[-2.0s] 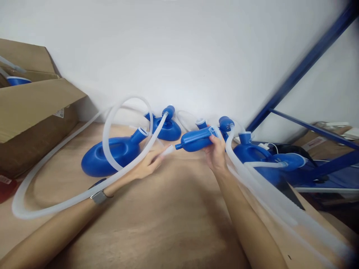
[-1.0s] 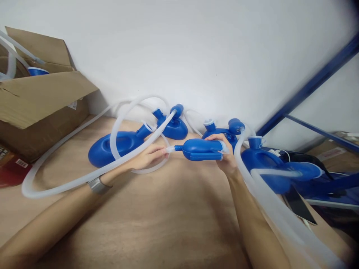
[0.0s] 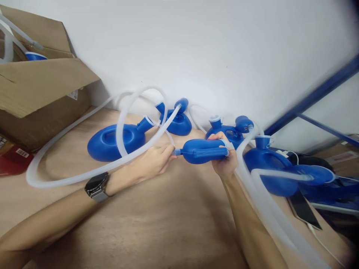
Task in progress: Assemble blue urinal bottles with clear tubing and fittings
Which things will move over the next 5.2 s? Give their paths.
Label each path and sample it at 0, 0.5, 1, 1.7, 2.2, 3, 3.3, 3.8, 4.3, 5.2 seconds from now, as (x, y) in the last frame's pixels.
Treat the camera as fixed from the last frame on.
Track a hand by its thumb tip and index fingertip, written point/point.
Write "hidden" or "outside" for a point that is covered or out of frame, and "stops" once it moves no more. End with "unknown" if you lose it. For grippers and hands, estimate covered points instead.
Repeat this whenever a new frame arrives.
blue urinal receiver cup with handle: (203, 151) (207, 161) (208, 147) (205, 151) (204, 151) (196, 149) (196, 147) (209, 139) (214, 139) (208, 143)
clear corrugated hose with cap: (121, 127) (126, 135) (129, 129) (129, 133) (163, 251) (135, 234) (139, 230) (152, 226) (160, 227) (158, 235)
left hand: (176, 154)/(170, 159) (181, 157)/(168, 167) (178, 147)/(178, 148) (173, 151)/(176, 152) (175, 147)/(172, 153) (172, 149)/(169, 153) (172, 144)/(175, 144) (175, 149)/(172, 158) (166, 138)/(168, 136) (170, 140)/(173, 145)
right hand: (221, 143)/(213, 141) (223, 160)/(213, 149) (225, 144)/(218, 137) (227, 150)/(215, 141) (222, 151)/(216, 143) (211, 146)/(204, 139) (206, 150)/(205, 136) (219, 137)/(218, 134) (225, 137)/(226, 134) (219, 145)/(218, 135)

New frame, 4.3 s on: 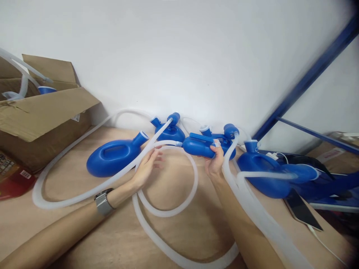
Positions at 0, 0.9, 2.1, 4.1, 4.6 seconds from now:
blue urinal receiver cup with handle: (199, 146) (192, 151) (176, 156) (173, 159) (173, 159)
blue urinal bottle: (114, 158) (114, 158) (114, 158) (135, 230) (115, 167)
clear corrugated hose with cap: (157, 239) (154, 245) (144, 248) hidden (182, 250)
left hand: (159, 149)/(162, 148) (162, 151)/(166, 155) (162, 159)/(162, 167) (167, 189)/(171, 181) (138, 141)/(135, 142)
right hand: (211, 145)/(212, 141) (206, 152)/(203, 143) (189, 156)/(188, 149) unknown

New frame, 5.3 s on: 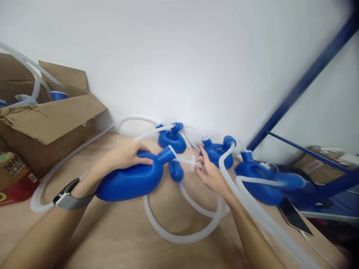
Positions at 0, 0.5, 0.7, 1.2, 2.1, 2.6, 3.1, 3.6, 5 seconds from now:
blue urinal bottle: (132, 178) (137, 175) (142, 175) (150, 177) (151, 196) (156, 190) (157, 186) stops
clear corrugated hose with cap: (171, 238) (179, 244) (180, 245) (151, 239) (211, 232) (189, 258) (190, 249) (187, 243) (190, 240)
left hand: (154, 160)/(151, 155) (156, 169)/(158, 160) (161, 174)/(163, 163) (162, 176)/(168, 163) (168, 188)/(171, 171) (174, 178)/(175, 165) (174, 178)/(176, 166) stops
right hand: (197, 166)/(198, 145) (189, 162)/(184, 152) (175, 180)/(175, 158) (175, 182)/(181, 154) (185, 178)/(189, 150) (180, 174)/(178, 165) (185, 165)/(179, 165) (183, 166)/(180, 168) (188, 165)/(186, 169)

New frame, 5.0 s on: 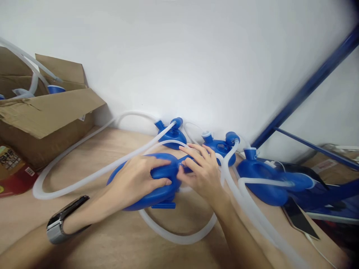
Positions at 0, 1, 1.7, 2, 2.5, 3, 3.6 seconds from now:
blue urinal receiver cup with handle: (164, 204) (164, 204) (181, 198) (185, 188) (178, 176) (172, 168) (138, 137)
blue urinal bottle: (147, 184) (123, 180) (113, 207) (141, 224) (180, 233) (181, 232) (170, 216)
clear corrugated hose with cap: (182, 240) (179, 248) outside outside outside outside outside
left hand: (168, 177)/(173, 163) (114, 143)/(117, 135) (111, 170)/(115, 147) (153, 175)/(149, 155) (185, 205)/(180, 182) (174, 182)/(169, 157) (132, 118)/(137, 117)
right hand: (183, 162)/(181, 166) (189, 161)/(188, 145) (187, 213)/(173, 184) (204, 199)/(183, 161) unknown

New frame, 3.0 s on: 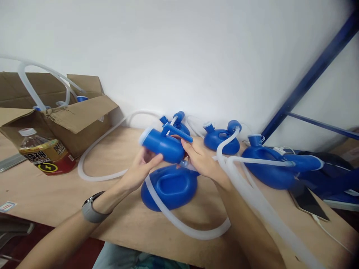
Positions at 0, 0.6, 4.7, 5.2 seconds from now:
blue urinal receiver cup with handle: (164, 146) (137, 122) (190, 147) (207, 151)
blue urinal bottle: (169, 188) (168, 187) (179, 168) (191, 170)
clear corrugated hose with cap: (202, 235) (190, 250) (53, 174) (61, 143)
left hand: (163, 152)/(163, 139) (129, 108)/(135, 109) unknown
right hand: (179, 136)/(169, 133) (188, 173)/(188, 159) (206, 176)/(205, 162) (225, 183)/(222, 168)

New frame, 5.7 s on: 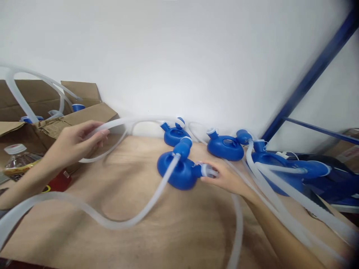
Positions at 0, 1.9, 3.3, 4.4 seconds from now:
blue urinal receiver cup with handle: (183, 149) (143, 124) stops
blue urinal bottle: (178, 171) (141, 140) stops
clear corrugated hose with cap: (39, 199) (81, 221) (82, 211) (82, 211)
clear corrugated hose: (93, 134) (87, 184) stops
left hand: (106, 131)/(108, 132) (140, 238)/(146, 230) unknown
right hand: (200, 177)/(197, 162) (150, 136)/(145, 137) unknown

